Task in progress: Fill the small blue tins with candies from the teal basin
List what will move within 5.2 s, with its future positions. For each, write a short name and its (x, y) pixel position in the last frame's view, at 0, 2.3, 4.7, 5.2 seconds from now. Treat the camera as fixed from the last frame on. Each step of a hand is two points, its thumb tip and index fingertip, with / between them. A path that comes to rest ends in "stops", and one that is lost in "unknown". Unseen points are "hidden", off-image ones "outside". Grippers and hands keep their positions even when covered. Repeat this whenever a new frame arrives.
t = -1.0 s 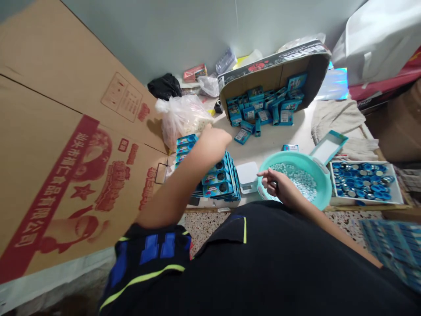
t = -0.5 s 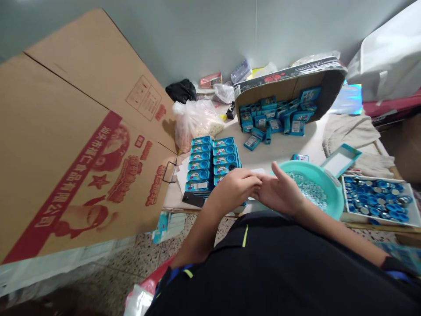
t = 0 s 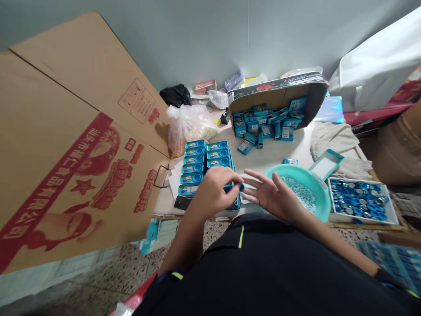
left hand: (235, 184)/(239, 183) (192, 188)/(193, 177) (199, 261)/(197, 250) (188, 250)/(189, 239)
right hand: (270, 168)/(245, 172) (280, 208)/(283, 205) unknown

